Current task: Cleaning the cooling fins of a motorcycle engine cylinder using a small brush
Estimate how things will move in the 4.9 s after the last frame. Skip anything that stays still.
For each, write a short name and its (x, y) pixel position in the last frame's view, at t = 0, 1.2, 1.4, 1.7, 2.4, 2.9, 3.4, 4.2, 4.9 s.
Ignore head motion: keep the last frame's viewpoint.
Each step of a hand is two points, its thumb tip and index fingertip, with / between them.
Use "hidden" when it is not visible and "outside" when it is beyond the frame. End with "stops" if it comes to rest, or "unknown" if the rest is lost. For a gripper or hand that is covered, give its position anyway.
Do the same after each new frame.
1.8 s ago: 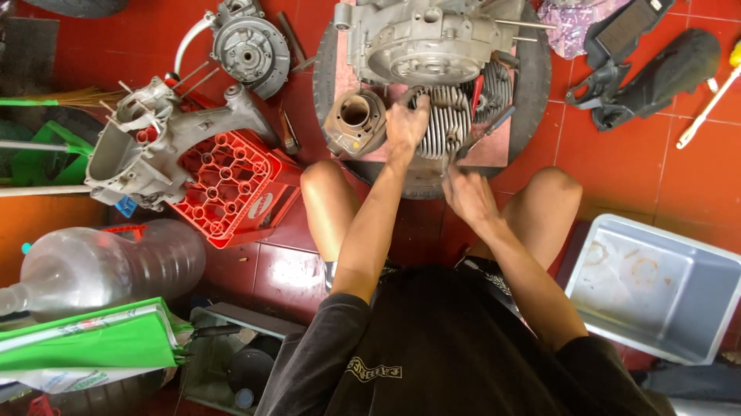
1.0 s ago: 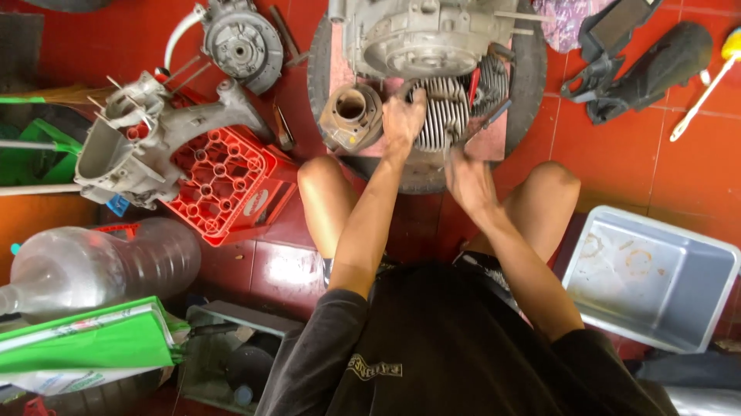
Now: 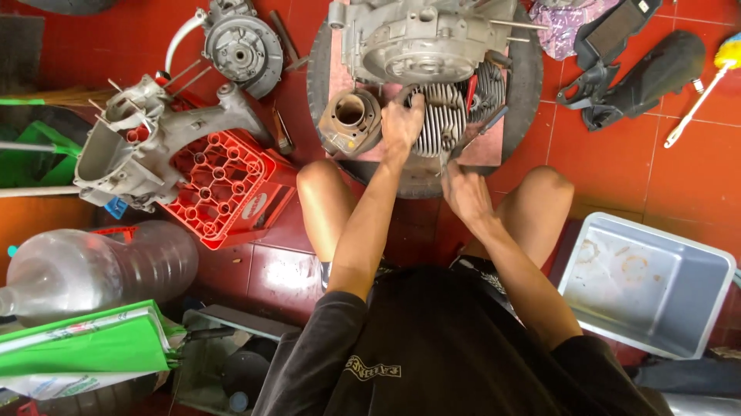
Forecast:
red-handled brush: (471, 91) (471, 91) (471, 91) (471, 91) (471, 91) (471, 91) (471, 91) (483, 105) (466, 218)
small grey piece of sandpaper: (446, 164) (454, 167) (454, 145) (453, 162) (455, 143) (450, 166) (470, 148) hidden hidden
left hand: (425, 98)/(417, 94) (424, 98)/(418, 91) (423, 98)/(419, 89) (424, 98)/(418, 90) (420, 97)/(413, 87) (422, 93)/(415, 87) (414, 115)/(408, 81) (414, 85)/(402, 84) (429, 71)/(414, 62)
right hand: (444, 173)/(448, 170) (454, 180)/(463, 184) (451, 155)/(460, 157) (450, 168)/(457, 170) (454, 154)/(462, 153) (452, 177)/(457, 174) (475, 146)/(481, 145) (456, 122)/(454, 121) (455, 166)/(463, 158)

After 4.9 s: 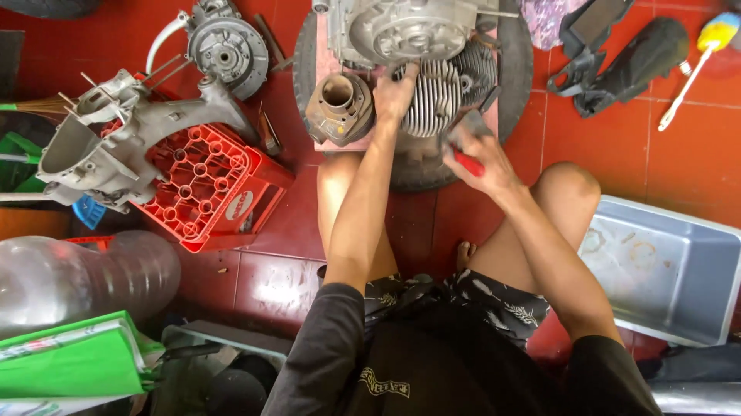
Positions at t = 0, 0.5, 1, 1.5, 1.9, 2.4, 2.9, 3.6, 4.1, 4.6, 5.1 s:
silver finned cylinder head: (430, 98) (426, 90) (420, 92) (418, 88) (413, 84) (415, 76) (416, 59) stops
red-handled brush: (465, 161) (472, 111) (486, 66) (487, 70) (503, 62) (493, 88) (499, 93) (482, 114) (473, 109) (447, 125) (463, 111)
left hand: (415, 63)/(400, 60) (420, 60)/(400, 54) (407, 67)/(394, 58) (421, 53)/(404, 61) (430, 49)/(421, 36) (430, 68)/(428, 36) (420, 21)/(408, 21) (415, 26)/(405, 10) (418, 36)/(406, 21) (424, 33)/(407, 9) (424, 29)/(406, 6)
right hand: (447, 147)/(454, 137) (450, 104)/(458, 96) (459, 75)/(457, 63) (459, 77)/(459, 71) (473, 71)/(469, 74) (464, 80)/(469, 80) (477, 71)/(483, 72) (479, 87)/(470, 86) (462, 84)/(462, 79) (440, 92)/(436, 86) (465, 66)/(446, 86)

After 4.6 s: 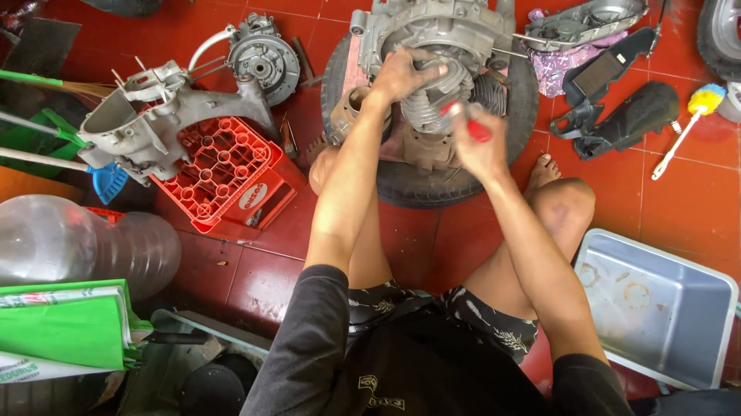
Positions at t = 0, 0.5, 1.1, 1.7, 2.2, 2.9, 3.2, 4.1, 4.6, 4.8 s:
red-handled brush: (467, 122) (481, 111) (485, 102) (486, 102) (489, 93) (468, 92) (461, 100) (492, 88) (494, 80) (490, 85)
left hand: (445, 73)/(431, 56) (445, 70)/(431, 53) (444, 68)/(434, 50) (430, 60)/(427, 58) (429, 58)/(427, 57) (429, 104)/(409, 90) (429, 109)/(409, 91) (431, 109)/(413, 57) (436, 86)/(428, 47) (440, 84)/(432, 46)
right hand: (457, 114)/(454, 110) (480, 92)/(462, 111) (475, 88)/(462, 99) (486, 83)/(471, 106) (485, 76)/(469, 88) (466, 77)/(451, 93) (452, 83)/(441, 102) (480, 81)/(474, 74) (492, 66)/(486, 88) (488, 68)/(480, 83)

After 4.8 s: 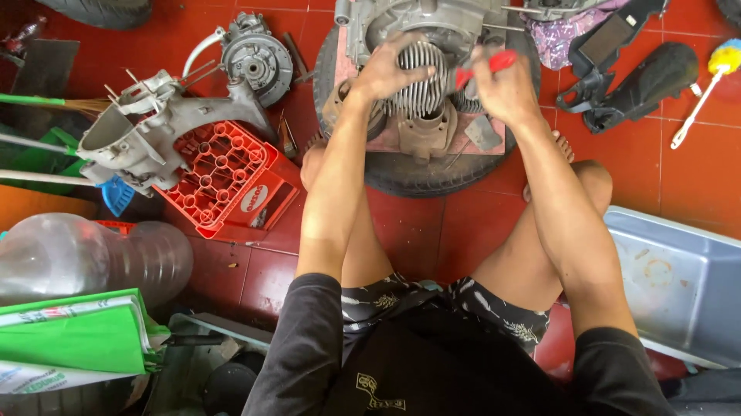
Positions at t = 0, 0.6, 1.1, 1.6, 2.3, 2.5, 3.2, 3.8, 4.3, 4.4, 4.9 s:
red-handled brush: (483, 68) (490, 61) (481, 63) (470, 72) (474, 69) (476, 61) (469, 72) (475, 67) (481, 70) (480, 76) (479, 47)
left hand: (432, 71)/(422, 32) (422, 46)/(417, 42) (414, 41)/(409, 32) (410, 41)/(405, 30) (408, 45)/(405, 33) (408, 47)/(406, 36) (406, 48)/(404, 36) (410, 50)/(409, 40) (413, 50)/(411, 39) (414, 52)/(408, 39) (417, 47)/(409, 55)
right hand: (478, 51)/(472, 68) (488, 50)/(475, 62) (477, 47)/(474, 69) (462, 62)/(458, 79) (471, 54)/(469, 70) (470, 50)/(465, 59) (465, 53)/(463, 76) (472, 55)/(464, 71) (479, 52)/(476, 79) (485, 47)/(483, 82) (472, 32)/(480, 62)

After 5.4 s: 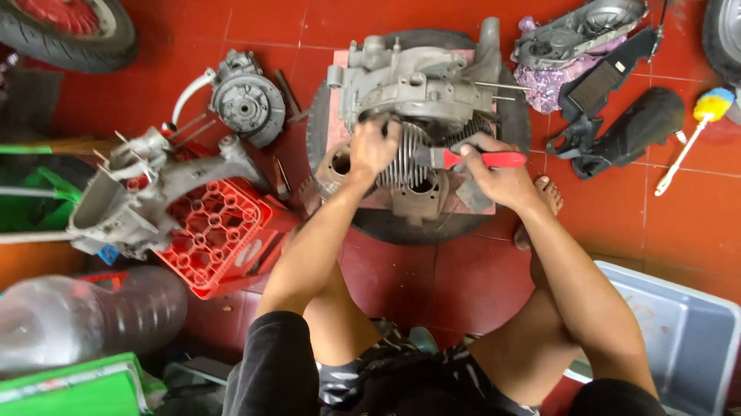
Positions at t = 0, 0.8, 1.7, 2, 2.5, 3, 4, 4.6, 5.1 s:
silver finned cylinder head: (402, 154) (426, 158) (421, 155) (422, 149) stops
red-handled brush: (472, 158) (496, 166) (489, 159) (491, 147) (498, 133) (492, 158) (510, 155) (500, 157) (503, 153)
left hand: (400, 123)/(396, 122) (433, 140)/(426, 132) (420, 123)/(415, 113) (424, 117)/(417, 113) (425, 121)/(421, 112) (422, 116)/(420, 111) (433, 120)/(431, 115) stops
right hand: (468, 149)/(465, 152) (490, 155)/(479, 159) (475, 146)/(474, 144) (477, 139)/(473, 143) (481, 133)/(478, 144) (479, 144)/(476, 154) (485, 145)/(486, 165) (482, 141)/(479, 159) (479, 133)/(479, 161)

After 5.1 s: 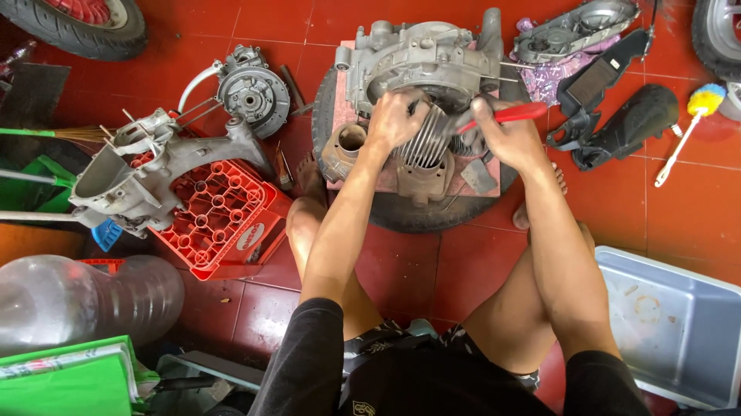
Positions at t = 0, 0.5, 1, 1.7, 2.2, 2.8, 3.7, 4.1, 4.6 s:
red-handled brush: (496, 118) (491, 127) (491, 125) (492, 123) (494, 122) (483, 136) (494, 125) stops
left hand: (420, 105)/(422, 103) (433, 108)/(430, 106) (435, 110)/(432, 108) (438, 112)/(433, 108) (437, 111)/(433, 108) (433, 106)/(430, 104) (435, 110)/(434, 106) stops
right hand: (470, 101)/(473, 131) (470, 116)/(478, 136) (473, 109)/(480, 137) (470, 111)/(476, 133) (476, 106)/(480, 138) (464, 128)/(468, 138) (470, 116)/(480, 137) (470, 113)/(476, 136) (472, 109)/(475, 127)

